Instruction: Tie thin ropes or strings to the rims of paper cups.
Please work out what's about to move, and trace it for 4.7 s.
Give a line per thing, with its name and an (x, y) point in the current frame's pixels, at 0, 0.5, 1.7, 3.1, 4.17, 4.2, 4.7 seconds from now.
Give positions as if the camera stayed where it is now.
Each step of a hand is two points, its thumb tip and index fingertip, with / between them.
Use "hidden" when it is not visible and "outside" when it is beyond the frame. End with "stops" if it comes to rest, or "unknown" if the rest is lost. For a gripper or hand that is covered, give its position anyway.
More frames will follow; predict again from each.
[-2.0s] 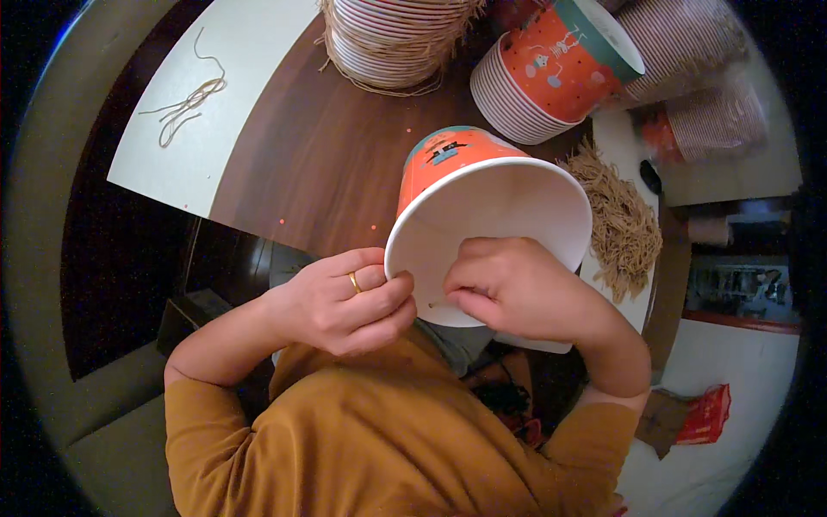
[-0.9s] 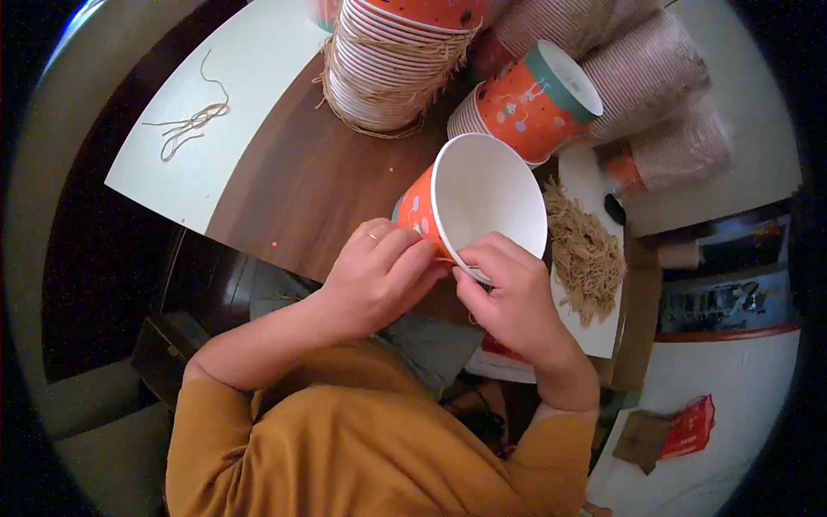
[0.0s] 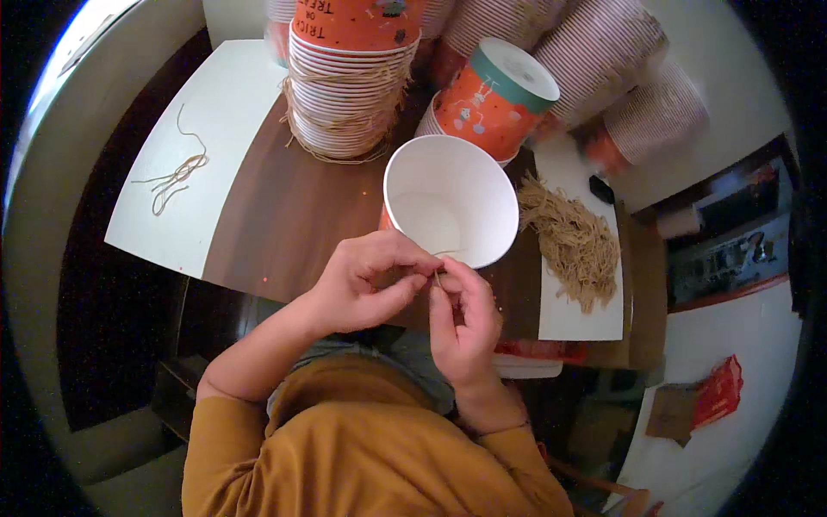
orange paper cup with white interior: (450, 202) (447, 211) (454, 209) (362, 180) (346, 176) (348, 175) (361, 173)
thin tan twine string: (438, 270) (424, 308) (420, 299) (357, 263) (358, 249) stops
left hand: (422, 280)/(431, 261) (403, 298)/(420, 281) (405, 288)/(414, 288) (354, 262)/(344, 259) (348, 269)/(349, 258) (348, 268)/(349, 256) (352, 260)/(345, 254)
right hand: (425, 292)/(441, 268) (445, 298)/(459, 273) (430, 295)/(438, 288) (372, 261)/(358, 254) (371, 255)/(356, 250) (371, 254)/(355, 249) (367, 252)/(352, 243)

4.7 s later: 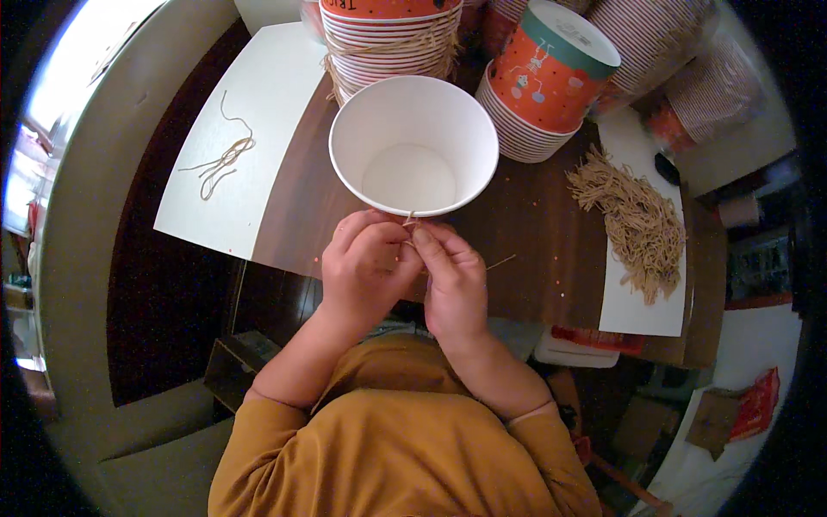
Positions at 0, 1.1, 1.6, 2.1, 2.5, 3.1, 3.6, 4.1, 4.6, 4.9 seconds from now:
orange paper cup with white interior: (413, 147) (412, 147) (415, 142) (415, 145) (411, 148) (380, 145) (380, 144) (379, 141) (378, 145) (377, 163)
thin tan twine string: (410, 226) (411, 233) (410, 232) (414, 233) (408, 232) (405, 231) (407, 230) (399, 242) (406, 263) (428, 276)
left hand: (406, 240)/(399, 234) (397, 245)/(393, 242) (398, 248)/(401, 224) (401, 244)/(404, 242) (393, 249)/(392, 245) (395, 247)/(392, 242) (394, 247)/(389, 244) (385, 262)/(385, 254) (392, 316)/(390, 316) (382, 334)/(388, 327)
right hand: (422, 231)/(407, 221) (422, 232)/(420, 225) (421, 228)/(416, 225) (426, 226)/(417, 222) (434, 218)/(422, 217) (430, 221)/(416, 222) (422, 213)/(413, 220) (437, 240)/(446, 208) (415, 226)/(408, 209) (470, 210)/(460, 200)

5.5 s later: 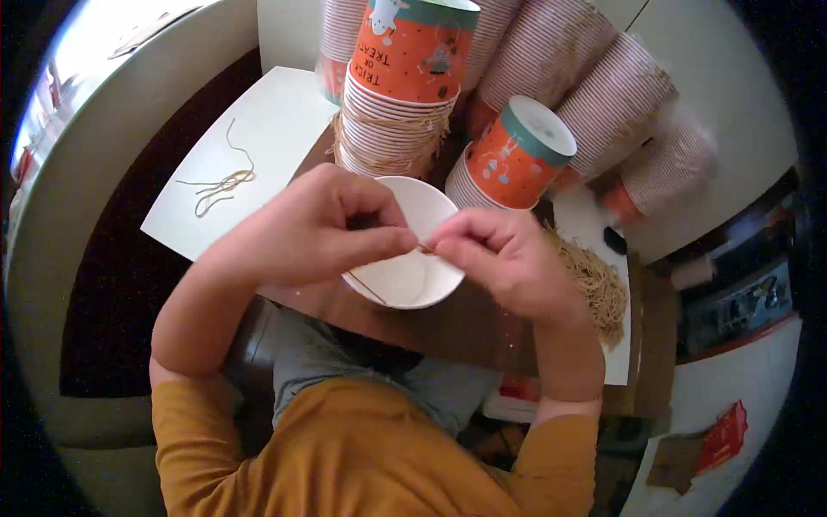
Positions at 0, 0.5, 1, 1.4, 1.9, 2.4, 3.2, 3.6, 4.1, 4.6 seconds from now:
orange paper cup with white interior: (406, 265) (406, 265) (406, 265) (406, 265) (406, 265) (406, 265) (406, 265) (417, 235) (420, 245) (403, 271)
thin tan twine string: (425, 248) (409, 234) (377, 234) (464, 235) (471, 233) (476, 232) (472, 236) (463, 252) (495, 284) (461, 304)
left hand: (407, 248)/(395, 252) (352, 231)/(346, 246) (349, 247)/(349, 261) (351, 248)/(358, 248) (311, 244)/(322, 213) (352, 261)/(364, 239) (336, 249)/(332, 251) (341, 227)/(341, 208) (343, 257)/(340, 232) (337, 288)/(321, 260)
right hand: (442, 258)/(428, 240) (479, 209)/(486, 205) (399, 220)/(397, 227) (341, 236)/(329, 198) (376, 239)/(377, 244) (368, 244)/(360, 258) (370, 251)/(371, 242) (392, 303)/(394, 299) (409, 315)/(418, 312) (428, 366)/(429, 355)

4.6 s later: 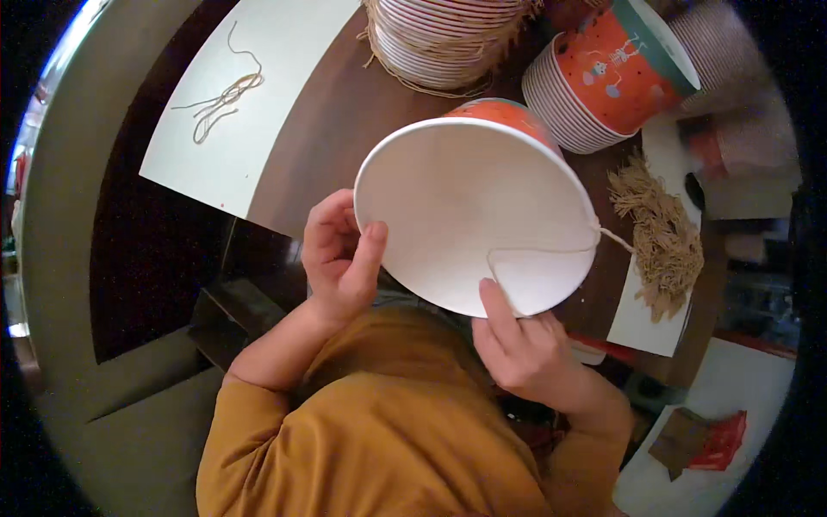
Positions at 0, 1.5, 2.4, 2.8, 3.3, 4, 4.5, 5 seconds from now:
orange paper cup with white interior: (476, 211) (473, 203) (516, 191) (497, 183) (485, 172) stops
thin tan twine string: (543, 251) (547, 212) (544, 213) (497, 220) (590, 154) (581, 154) (578, 163) (560, 165)
left hand: (377, 225)/(352, 189) (371, 252)/(367, 232) (430, 235)/(444, 188) (432, 221)/(453, 190) (437, 242)/(436, 219) (449, 239)/(445, 216) (455, 250)/(452, 227) (463, 250)/(460, 229)
right hand: (492, 329)/(495, 315) (492, 328)/(492, 315) (554, 312)/(558, 303) (511, 224)/(514, 220) (486, 215)/(492, 215) (476, 218)/(480, 216) (482, 227)/(483, 224) (479, 243)/(476, 228)

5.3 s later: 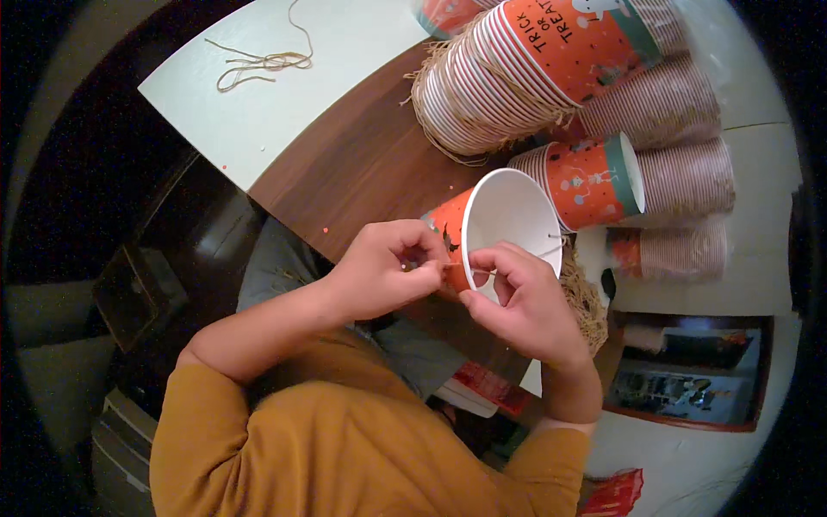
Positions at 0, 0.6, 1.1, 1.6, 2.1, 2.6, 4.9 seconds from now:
orange paper cup with white interior: (498, 229) (495, 223) (495, 232) (493, 232) (493, 228) (491, 232) (521, 256)
thin tan twine string: (545, 253) (538, 240) (456, 270) (440, 270) (444, 266) (440, 264) (462, 302)
left hand: (439, 271)/(437, 266) (451, 270)/(454, 257) (433, 267)/(432, 267) (417, 270)/(424, 242) (370, 287)/(369, 287) (422, 248)/(431, 279) (450, 307)/(465, 304)
right hand: (468, 298)/(469, 266) (468, 290)/(467, 264) (477, 281)/(469, 237) (473, 288)/(468, 253) (464, 288)/(476, 291) (462, 289)/(474, 291) (480, 326)/(495, 321)

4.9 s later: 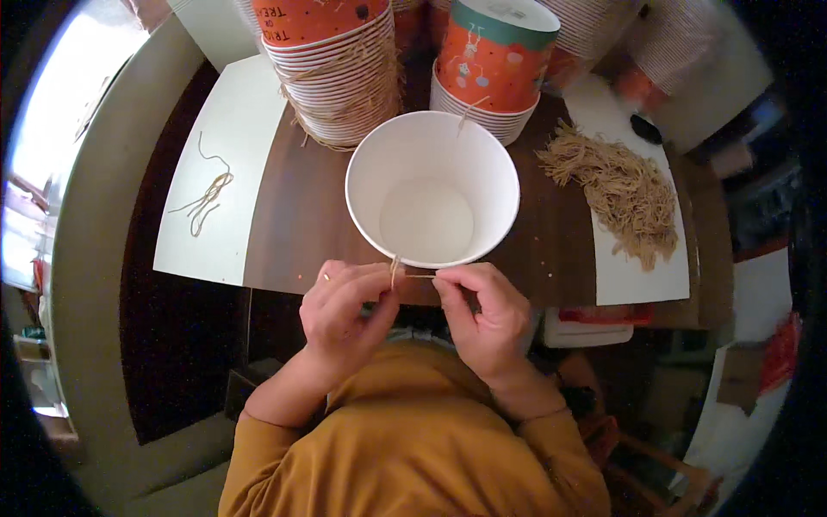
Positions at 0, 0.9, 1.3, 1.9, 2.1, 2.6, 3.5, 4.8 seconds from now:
orange paper cup with white interior: (432, 190) (350, 177) (334, 178) (337, 173) (336, 173) (329, 174) (323, 173) (327, 161)
thin tan twine string: (398, 273) (332, 259) (329, 259) (346, 248) (347, 243) (336, 242) (317, 233) (321, 226)
left hand: (396, 283)/(397, 274) (350, 263)/(340, 257) (341, 263)/(330, 258) (352, 263)/(343, 252) (349, 257)/(342, 253) (345, 270)/(340, 267) (332, 275)/(325, 273) (303, 250)/(301, 224)
right hand: (443, 282)/(448, 270) (368, 267)/(365, 252) (363, 253)/(349, 250) (365, 251)/(357, 250) (365, 252)/(360, 250) (362, 246)/(345, 249) (363, 227)/(348, 238) (337, 244)/(333, 227)

